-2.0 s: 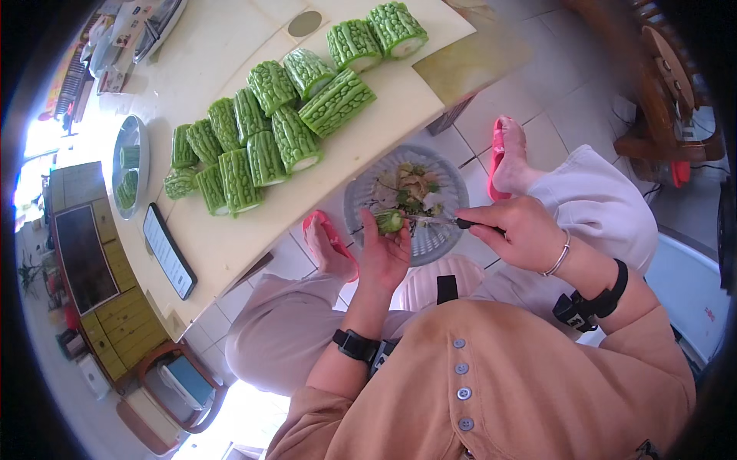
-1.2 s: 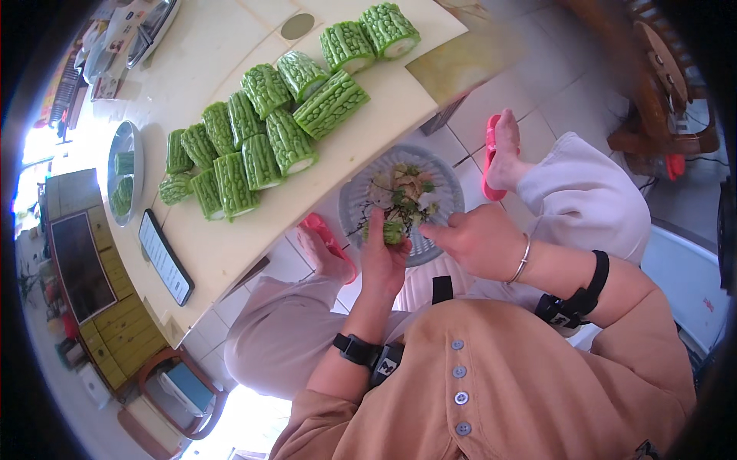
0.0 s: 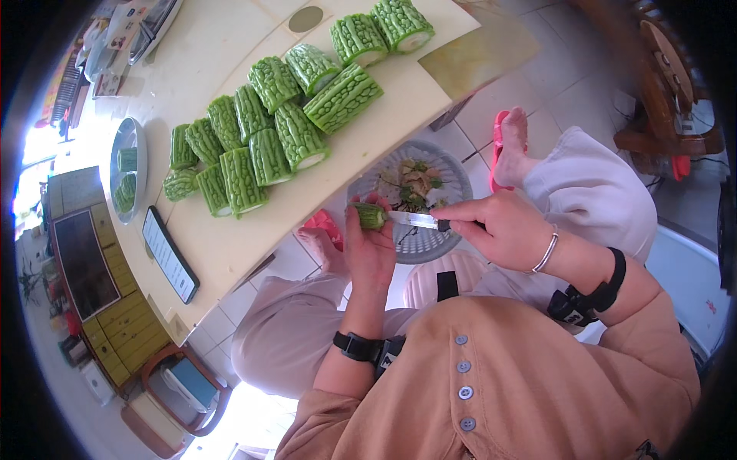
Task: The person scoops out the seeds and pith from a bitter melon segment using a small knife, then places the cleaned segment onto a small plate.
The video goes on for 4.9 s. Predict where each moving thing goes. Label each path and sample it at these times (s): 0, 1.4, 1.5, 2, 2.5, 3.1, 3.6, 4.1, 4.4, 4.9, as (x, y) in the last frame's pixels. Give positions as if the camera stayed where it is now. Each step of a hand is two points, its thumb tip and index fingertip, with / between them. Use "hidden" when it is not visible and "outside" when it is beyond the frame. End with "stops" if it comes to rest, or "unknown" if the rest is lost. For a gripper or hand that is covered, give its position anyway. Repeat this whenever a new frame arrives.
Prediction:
small knife with black handle: (424, 221) (429, 218) (428, 219) (419, 225) (423, 227) (423, 242) (419, 229) (418, 229) (422, 234) (412, 233)
short bitter melon segment: (370, 216) (368, 226) (368, 226) (371, 226) (388, 228) (370, 235) (369, 225) (373, 227) (380, 227) (386, 231)
left hand: (348, 210)/(361, 198) (339, 211)/(366, 217) (339, 211)/(365, 216) (343, 210)/(365, 212) (366, 208)/(383, 213) (345, 210)/(359, 214) (346, 214)/(367, 215) (350, 212)/(371, 216) (356, 211)/(378, 216) (367, 212)/(387, 217)
right hand: (461, 225)/(440, 214) (459, 227)/(446, 215) (460, 227)/(446, 215) (457, 235)/(443, 219) (438, 235)/(424, 226) (463, 246)/(448, 239) (462, 241)/(447, 230) (460, 240)/(444, 229) (458, 240)/(442, 228) (452, 246)/(433, 232)

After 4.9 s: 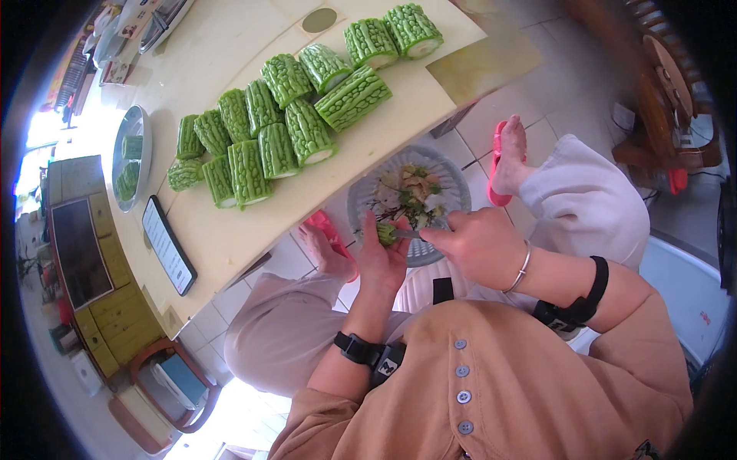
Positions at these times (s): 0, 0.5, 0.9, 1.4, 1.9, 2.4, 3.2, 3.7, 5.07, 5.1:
small knife with black handle: (411, 235) (437, 222) (430, 220) (428, 223) (440, 223) (436, 224) (429, 227) (471, 211) (456, 236) (453, 234)
short bitter melon segment: (385, 233) (369, 220) (375, 220) (388, 219) (376, 218) (384, 218) (400, 220) (393, 224) (389, 237) (388, 237)
left hand: (366, 213)/(386, 220) (346, 207)/(366, 207) (352, 203)/(376, 206) (369, 201)/(392, 206) (359, 201)/(379, 208) (362, 200)/(385, 209) (376, 200)/(400, 206) (411, 222)/(398, 209) (415, 235)/(398, 222) (415, 234)/(398, 222)
right hand: (450, 249)/(431, 235) (471, 237)/(454, 223) (467, 234)/(453, 218) (456, 232)/(444, 220) (472, 236)/(459, 223) (470, 241)/(455, 224) (463, 244)/(447, 226) (494, 220)/(482, 205) (500, 246)/(482, 233) (500, 246)/(482, 232)

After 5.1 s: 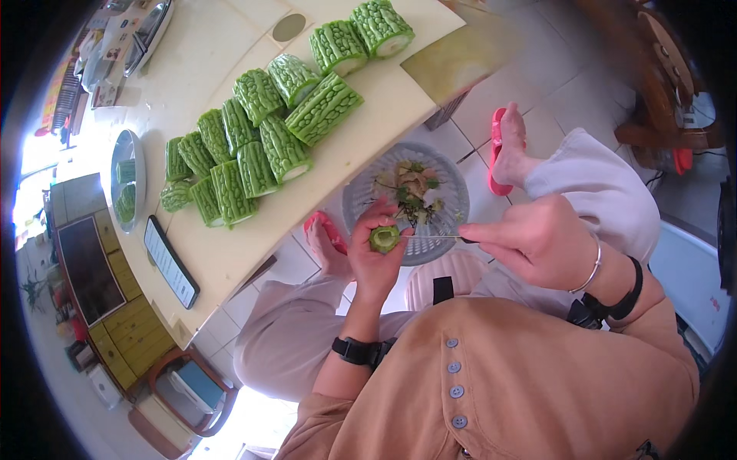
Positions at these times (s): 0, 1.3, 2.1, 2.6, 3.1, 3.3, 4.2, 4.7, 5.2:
small knife with black handle: (444, 237) (440, 239) (428, 241) (431, 229) (431, 235) (437, 229) (435, 225) (432, 222) (426, 230)
short bitter melon segment: (383, 239) (403, 238) (390, 236) (386, 220) (387, 227) (400, 222) (392, 228) stops
right hand: (495, 247)/(475, 233) (462, 259)/(436, 239) (469, 268)/(443, 246) (450, 256)/(432, 232) (477, 259)/(449, 235) (459, 252)/(436, 228) (478, 239)/(460, 223) (467, 244)/(450, 223) (464, 244)/(447, 226)

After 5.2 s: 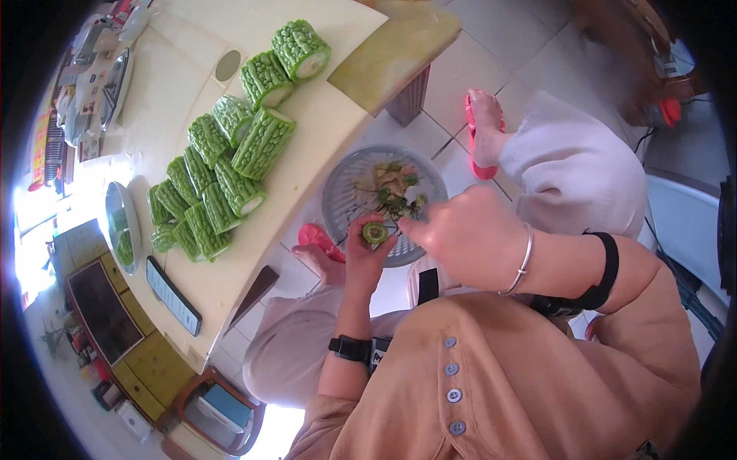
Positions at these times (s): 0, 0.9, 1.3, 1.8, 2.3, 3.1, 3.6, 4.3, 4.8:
small knife with black handle: (395, 233) (414, 224) (418, 222) (424, 200) (445, 186) (459, 177) (458, 191) (446, 201) (432, 241)
short bitter melon segment: (374, 235) (379, 229) (382, 232) (384, 245) (331, 303) (164, 255) (121, 236) stops
tapered bitter melon segment: (164, 237) (164, 237) (164, 237) (164, 237) (164, 237) (164, 237) (164, 237) (369, 330) (377, 275)
left hand: (397, 239)/(378, 220) (396, 233)/(382, 216) (391, 237)/(387, 215) (377, 250)/(382, 212) (341, 318)/(333, 256) (139, 232)/(119, 221) (185, 258)/(157, 227) (369, 344)/(375, 284) (408, 291)/(392, 263)
right hand: (436, 242)/(417, 226) (441, 226)/(428, 214) (450, 222)/(433, 209) (449, 211)/(433, 197) (467, 181)/(470, 180) (488, 180)/(477, 176) (483, 195)/(485, 189) (484, 208)/(477, 202) (465, 240)/(440, 228)

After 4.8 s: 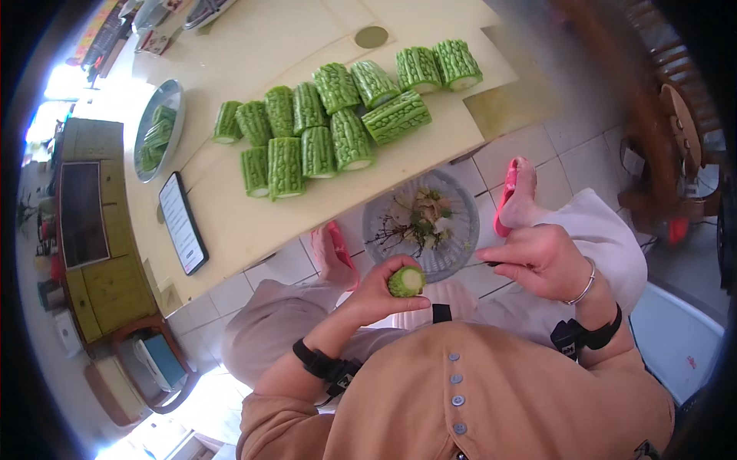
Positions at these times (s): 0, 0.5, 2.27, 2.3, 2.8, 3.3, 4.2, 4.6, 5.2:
small knife with black handle: (477, 263) (451, 266) (445, 277) (449, 269) (451, 260) (451, 261) (447, 248) (444, 253) (440, 273)
tapered bitter melon segment: (405, 282) (405, 282) (411, 296) (406, 290) (403, 277) (403, 280) (398, 261) (397, 267) (408, 286)
left hand: (428, 305)/(418, 276) (426, 306)/(419, 281) (415, 316)/(414, 297) (414, 307)/(411, 289) (418, 285)/(408, 272) (419, 288)/(408, 274) (413, 269)/(400, 247) (410, 269)/(396, 251) (411, 291)/(409, 270)
right hand: (503, 271)/(488, 254) (494, 273)/(479, 257) (483, 280)/(481, 274) (488, 277)/(488, 269) (485, 266)/(480, 249) (484, 268)/(479, 250) (486, 257)/(484, 242) (475, 263)/(476, 249) (480, 275)/(481, 271)

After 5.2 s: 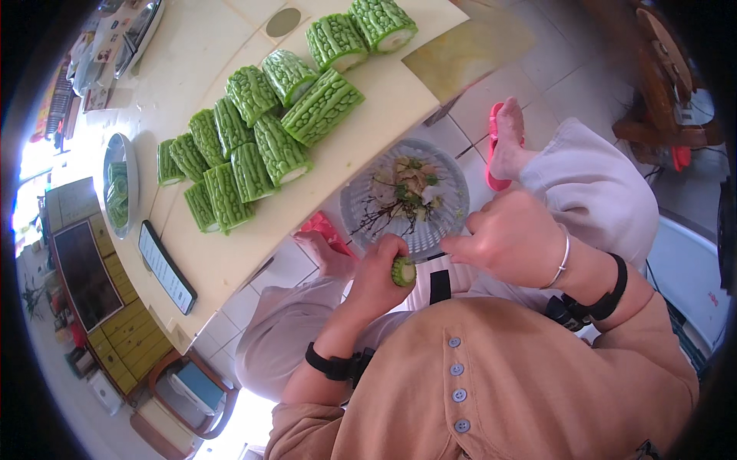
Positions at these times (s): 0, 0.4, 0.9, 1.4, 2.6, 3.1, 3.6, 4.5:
small knife with black handle: (431, 258) (432, 264) (426, 253) (428, 238) (430, 247) (432, 251) (438, 249) (448, 232)
tapered bitter melon segment: (403, 271) (409, 276) (389, 259) (383, 257) (388, 254) (392, 244) (391, 235) (397, 245)
left hand: (409, 274)/(402, 254) (414, 279)/(411, 260) (416, 270)/(405, 256) (406, 248)/(387, 242) (399, 240)/(387, 237) (401, 233)/(388, 231) (410, 231)/(394, 225) (426, 247)/(407, 241)
right hand: (476, 252)/(476, 247) (472, 266)/(467, 259) (476, 258)/(474, 247) (464, 246)/(465, 232) (447, 252)/(444, 245) (448, 252)/(438, 255) (457, 248)/(453, 265) (477, 237)/(466, 226)

